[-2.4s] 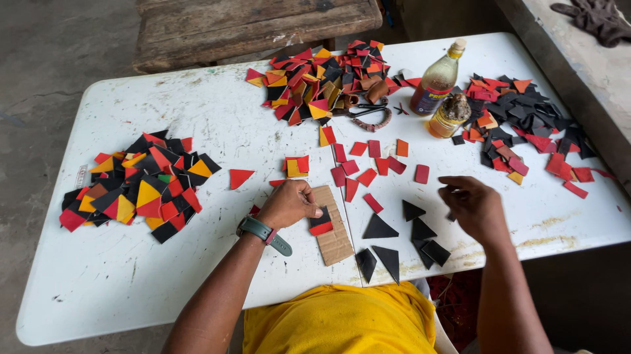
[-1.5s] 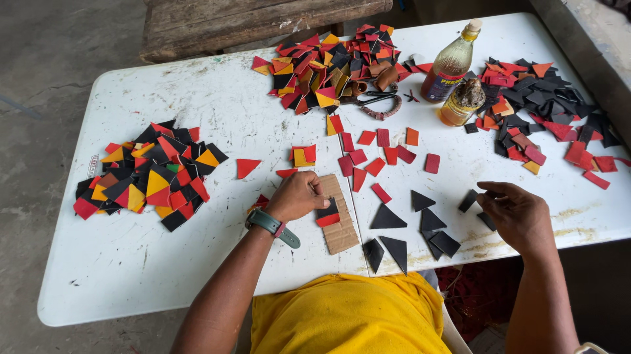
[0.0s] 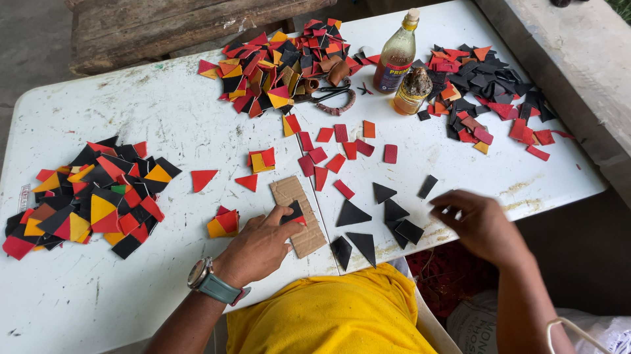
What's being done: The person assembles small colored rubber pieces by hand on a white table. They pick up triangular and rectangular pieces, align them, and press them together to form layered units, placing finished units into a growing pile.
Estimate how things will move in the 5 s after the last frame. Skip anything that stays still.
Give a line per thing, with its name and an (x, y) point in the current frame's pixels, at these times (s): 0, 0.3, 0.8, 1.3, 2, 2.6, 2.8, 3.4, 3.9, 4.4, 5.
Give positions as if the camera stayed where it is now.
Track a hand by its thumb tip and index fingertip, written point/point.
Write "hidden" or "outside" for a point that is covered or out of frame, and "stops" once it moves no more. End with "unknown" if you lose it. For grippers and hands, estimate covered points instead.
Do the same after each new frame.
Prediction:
narrow black rubber triangle: (364, 245) (363, 244) (356, 220) (307, 210) (320, 207) stops
black four-sided rubber piece: (409, 231) (409, 231) (409, 231) (409, 231) (409, 231) (409, 231) (411, 231) (423, 220) (419, 165) stops
left hand: (287, 251)/(297, 229) (287, 251)/(298, 228) (284, 256)/(298, 231) (282, 257)/(297, 231) (283, 257)/(298, 230) (291, 252)/(303, 228) (294, 253)/(303, 228) (290, 246)/(293, 227) (220, 182)/(219, 178) (182, 204)/(175, 197) (189, 217)/(182, 208)
right hand: (434, 213)/(430, 203) (372, 253)/(368, 225) (361, 224)/(362, 219) (314, 205)/(316, 202) (332, 200)/(334, 194) (460, 214)/(463, 194) (418, 233)/(417, 205) (416, 232)/(401, 212) (416, 162)/(420, 152) (410, 141)/(405, 129) (323, 147)/(315, 138)

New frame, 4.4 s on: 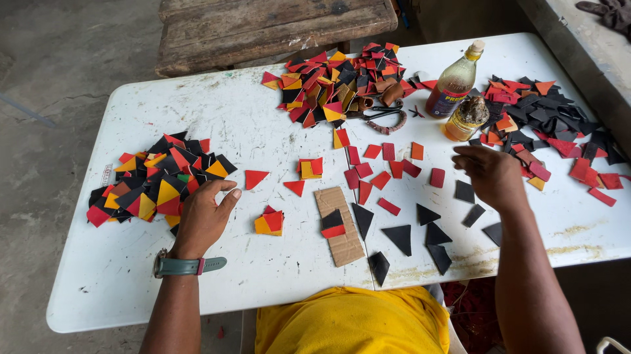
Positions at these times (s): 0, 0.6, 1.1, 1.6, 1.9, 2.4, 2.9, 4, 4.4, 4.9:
crimson rectangular rubber piece: (352, 155) (352, 155) (341, 153) (340, 153) (340, 153) (357, 154) (347, 217) stops
left hand: (239, 192)/(233, 185) (245, 204)/(239, 195) (269, 223)/(266, 211) (268, 229)/(263, 216) (276, 230)/(271, 217) (336, 236)/(320, 191) (333, 234)/(332, 219) (336, 251)/(321, 199) (331, 250)/(319, 198) (331, 248)/(321, 199)
right hand: (463, 161)/(458, 149) (373, 156)/(366, 148) (353, 178)/(348, 165) (408, 128)/(406, 123) (361, 148)/(351, 142) (363, 156)/(362, 149) (353, 210)/(351, 203) (358, 243)/(358, 211) (360, 238)/(358, 216) (361, 236)/(356, 213)

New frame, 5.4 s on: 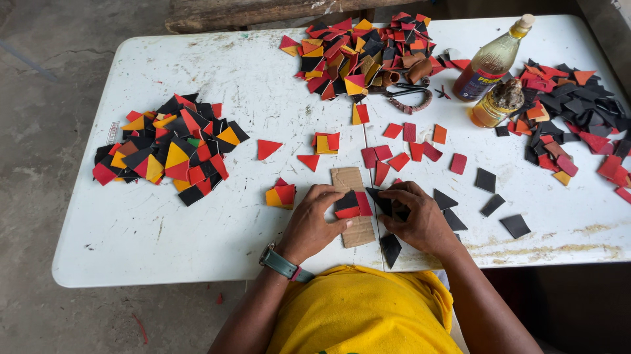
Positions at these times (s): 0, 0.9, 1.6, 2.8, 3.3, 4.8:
black and red rubber piece: (346, 206) (349, 206) (361, 199) (355, 195) (352, 199) (358, 203)
crimson rectangular rubber piece: (363, 204) (363, 204) (376, 198) (373, 196) (369, 199) (375, 208)
left hand: (350, 224)/(342, 193) (359, 211)/(351, 200) (369, 217)/(365, 189) (362, 206)/(354, 179) (360, 207)/(358, 186) (364, 200)/(358, 184)
right hand: (381, 221)/(381, 195) (391, 209)/(389, 184) (385, 210)/(375, 198) (374, 211)/(377, 193) (363, 215)/(364, 186) (378, 201)/(378, 196)

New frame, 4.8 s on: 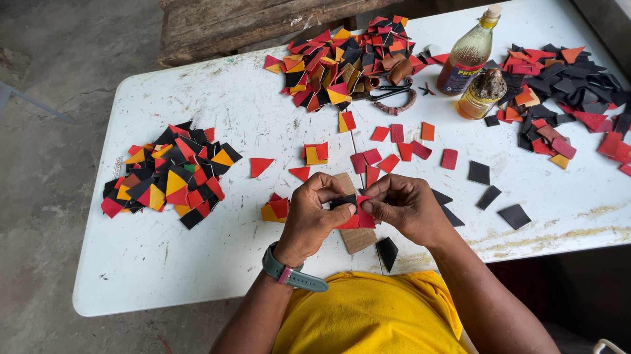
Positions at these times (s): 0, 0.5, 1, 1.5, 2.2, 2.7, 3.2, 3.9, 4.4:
black and red rubber piece: (344, 210) (343, 219) (345, 221) (347, 222) (340, 211) (341, 208) (334, 211) (343, 220) (353, 228)
left hand: (352, 207)/(344, 191) (346, 204)/(349, 196) (348, 208)/(349, 202) (348, 206)/(349, 199) (345, 225)/(342, 200) (352, 222)/(334, 192) (348, 218)/(333, 201) (350, 227)/(346, 208) (351, 215)/(345, 211)
right hand: (367, 206)/(367, 201) (364, 205)/(359, 203) (362, 209)/(359, 206) (353, 212)/(355, 207) (374, 219)/(365, 226) (368, 219)/(361, 221) (355, 224)/(359, 226) (366, 216)/(359, 217) (363, 216)/(362, 215)

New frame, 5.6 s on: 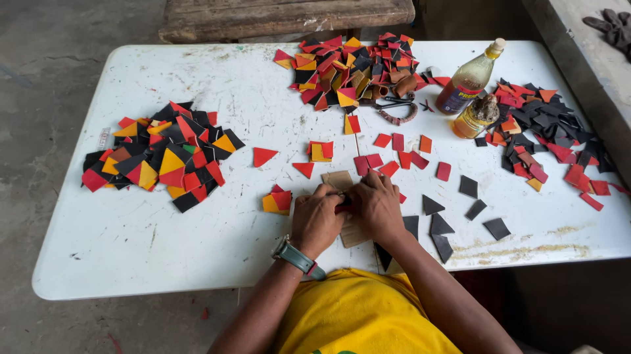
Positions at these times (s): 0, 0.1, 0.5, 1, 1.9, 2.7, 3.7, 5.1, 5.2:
black and red rubber piece: (342, 205) (341, 208) (338, 203) (344, 209) (349, 208) (351, 209) (353, 207) (190, 159) (190, 159)
crimson rectangular rubber piece: hidden hidden hidden hidden (361, 210) hidden (361, 206) (205, 163) (205, 163)
left hand: (345, 215)/(343, 201) (342, 216)/(343, 199) (340, 214)/(341, 202) (341, 215)/(342, 206) (346, 223)/(342, 207) (347, 222)/(340, 208) (347, 218)/(344, 207) (275, 212)/(277, 193) (274, 213)/(276, 195)
right hand: (351, 207)/(351, 196) (350, 207)/(350, 196) (348, 202)/(346, 194) (351, 220)/(347, 200) (357, 207)/(353, 200) (355, 209)/(354, 200) (359, 243)/(356, 227) (293, 215)/(288, 192) (292, 212)/(287, 191)

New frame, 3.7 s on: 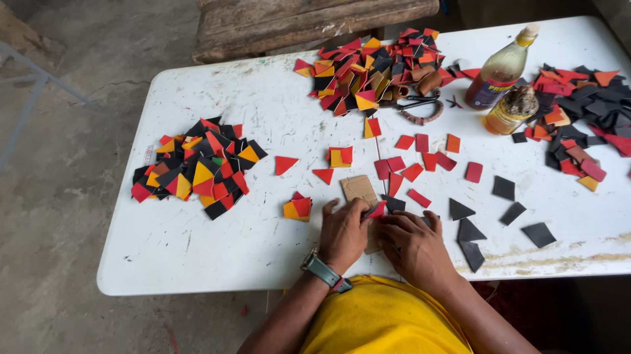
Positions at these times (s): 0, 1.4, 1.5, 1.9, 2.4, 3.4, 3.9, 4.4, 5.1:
black and red rubber piece: (369, 211) (217, 171) stops
crimson rectangular rubber piece: (379, 209) (230, 174) stops
yellow and red rubber piece: (297, 208) (301, 207) (302, 208) (300, 209) (304, 211) (342, 213) (358, 213) (358, 214) (353, 213)
left hand: (371, 221)/(368, 210) (300, 215)/(302, 197) (300, 216)/(301, 199) (298, 217)/(301, 200) (301, 217)/(300, 209) (342, 207)/(342, 203) (360, 210)/(358, 203) (359, 208)/(349, 198) (350, 208)/(342, 194)
right hand: (385, 246)/(381, 230) (317, 218)/(311, 196) (316, 215)/(311, 195) (316, 215)/(312, 201) (314, 216)/(308, 204) (373, 257)/(363, 244) (371, 258)/(365, 245) (379, 262)/(367, 248) (386, 262)/(373, 251)

